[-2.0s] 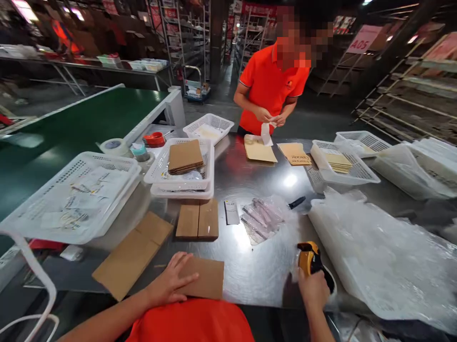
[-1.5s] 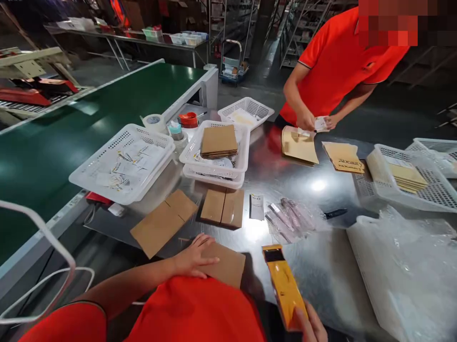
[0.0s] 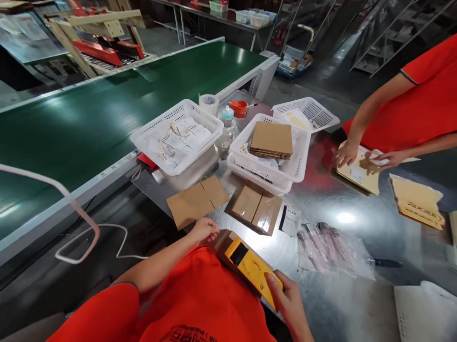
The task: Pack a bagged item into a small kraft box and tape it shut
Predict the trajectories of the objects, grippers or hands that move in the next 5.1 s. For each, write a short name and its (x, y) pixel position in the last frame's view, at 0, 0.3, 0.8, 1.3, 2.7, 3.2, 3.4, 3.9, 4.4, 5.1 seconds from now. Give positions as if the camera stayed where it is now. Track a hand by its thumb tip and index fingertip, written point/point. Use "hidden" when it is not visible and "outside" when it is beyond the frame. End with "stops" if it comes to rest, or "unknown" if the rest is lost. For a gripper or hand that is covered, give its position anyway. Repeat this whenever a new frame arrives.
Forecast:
small kraft cardboard box: (226, 244) (222, 242) (226, 244) (224, 243) (222, 237) (223, 238) (223, 237) (247, 251) (254, 256) (291, 302)
yellow tape dispenser: (253, 270) (245, 261) (247, 260) (246, 261) (267, 288) (260, 280) (260, 274) (297, 313) (302, 318) (335, 323)
right hand: (267, 271)/(272, 289) (257, 263)/(264, 280) (258, 262)/(265, 280) (259, 263)/(265, 281) (275, 293)/(279, 305) (268, 282)/(268, 291) (265, 271)/(268, 282) (307, 308)/(310, 327) (314, 307)/(320, 327) (320, 327)/(321, 331)

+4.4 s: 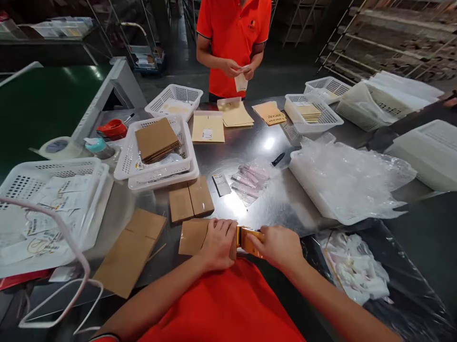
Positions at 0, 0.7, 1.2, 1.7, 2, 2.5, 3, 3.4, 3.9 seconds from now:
small kraft cardboard box: (205, 238) (238, 241) (201, 245) (202, 245) (202, 245) (203, 244) (203, 242) (205, 240) (208, 242)
yellow tape dispenser: (251, 241) (275, 218) (297, 215) stops
pink item in bubble-wrap bag: (243, 190) (243, 190) (243, 190) (243, 188) (243, 188) (240, 204) (247, 209) (200, 235) (197, 243)
left hand: (234, 253)/(239, 223) (232, 261)/(222, 227) (180, 259)/(175, 243) (169, 256)/(165, 249) (177, 255)/(172, 250) (179, 257)/(174, 253) (180, 256)/(178, 247) (183, 254)/(182, 243) (180, 258)/(183, 244)
right hand: (250, 228)/(262, 234) (270, 230)/(273, 231) (254, 199)/(253, 197) (251, 199)/(248, 192) (251, 196)/(247, 194) (239, 221)/(239, 215) (246, 205)/(242, 206) (205, 248)/(199, 245) (198, 244)/(196, 247)

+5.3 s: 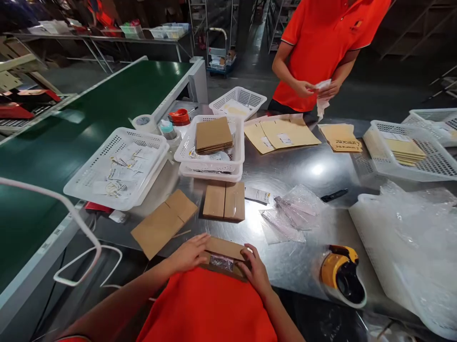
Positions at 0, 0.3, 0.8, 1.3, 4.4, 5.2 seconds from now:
small kraft cardboard box: (224, 258) (224, 257) (222, 253) (221, 253) (211, 256) (207, 247)
yellow tape dispenser: (343, 275) (343, 275) (343, 275) (343, 275) (228, 254) (233, 254)
left hand: (204, 262)/(212, 247) (211, 251)/(212, 246) (205, 247)/(206, 231) (204, 247)/(210, 233) (208, 264)/(218, 250) (211, 238)/(209, 248)
right hand: (241, 260)/(241, 254) (242, 255)/(242, 255) (240, 252)/(242, 242) (231, 274)/(233, 257) (238, 254)/(243, 266) (238, 252)/(247, 264)

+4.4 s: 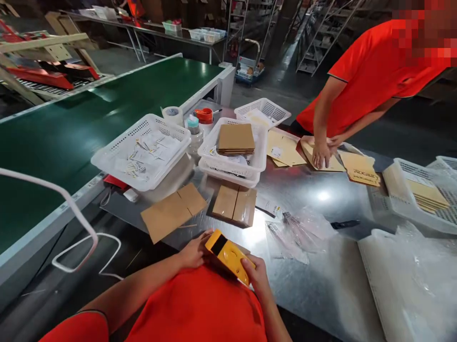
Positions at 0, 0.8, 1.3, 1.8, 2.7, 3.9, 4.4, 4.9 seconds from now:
small kraft cardboard box: (212, 255) (210, 244) (207, 245) (209, 247) (210, 247) (224, 255) (212, 247) (210, 246)
yellow tape dispenser: (230, 256) (230, 256) (226, 252) (223, 251) (226, 252) (274, 283) (269, 279) (290, 292)
left hand: (208, 261)/(221, 250) (218, 237)/(215, 246) (202, 234)/(202, 240) (202, 238)/(202, 246) (200, 251)/(204, 241) (210, 266)/(217, 233) (226, 276)/(241, 247) (223, 274)/(239, 249)
right hand: (244, 258)/(246, 272) (244, 257)/(250, 271) (239, 251)/(244, 267) (238, 248)/(248, 265) (241, 250)/(251, 265) (282, 285)/(292, 301) (267, 279)/(274, 292) (288, 295)/(298, 310)

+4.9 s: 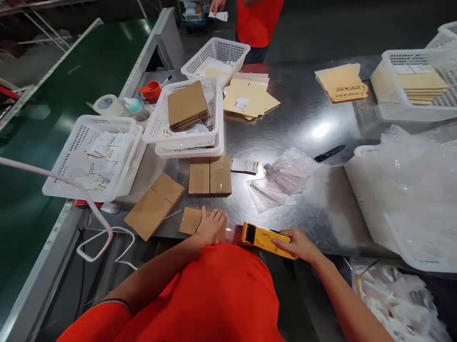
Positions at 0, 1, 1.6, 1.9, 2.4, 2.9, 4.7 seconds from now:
small kraft cardboard box: (199, 223) (199, 223) (200, 223) (201, 223) (195, 231) (197, 233) (240, 248)
yellow tape dispenser: (268, 240) (269, 240) (265, 239) (258, 237) (233, 229) (234, 230) hidden
left hand: (218, 242)/(227, 215) (218, 241)/(226, 214) (219, 242)/(227, 215) (221, 241)/(229, 214) (195, 249)/(198, 209) (199, 243)/(204, 212) (224, 265)/(228, 205)
right hand: (272, 241)/(284, 249) (273, 240)/(286, 248) (268, 237)/(282, 245) (260, 235)/(272, 242) (241, 225)/(256, 228) (239, 226)/(253, 231) unknown

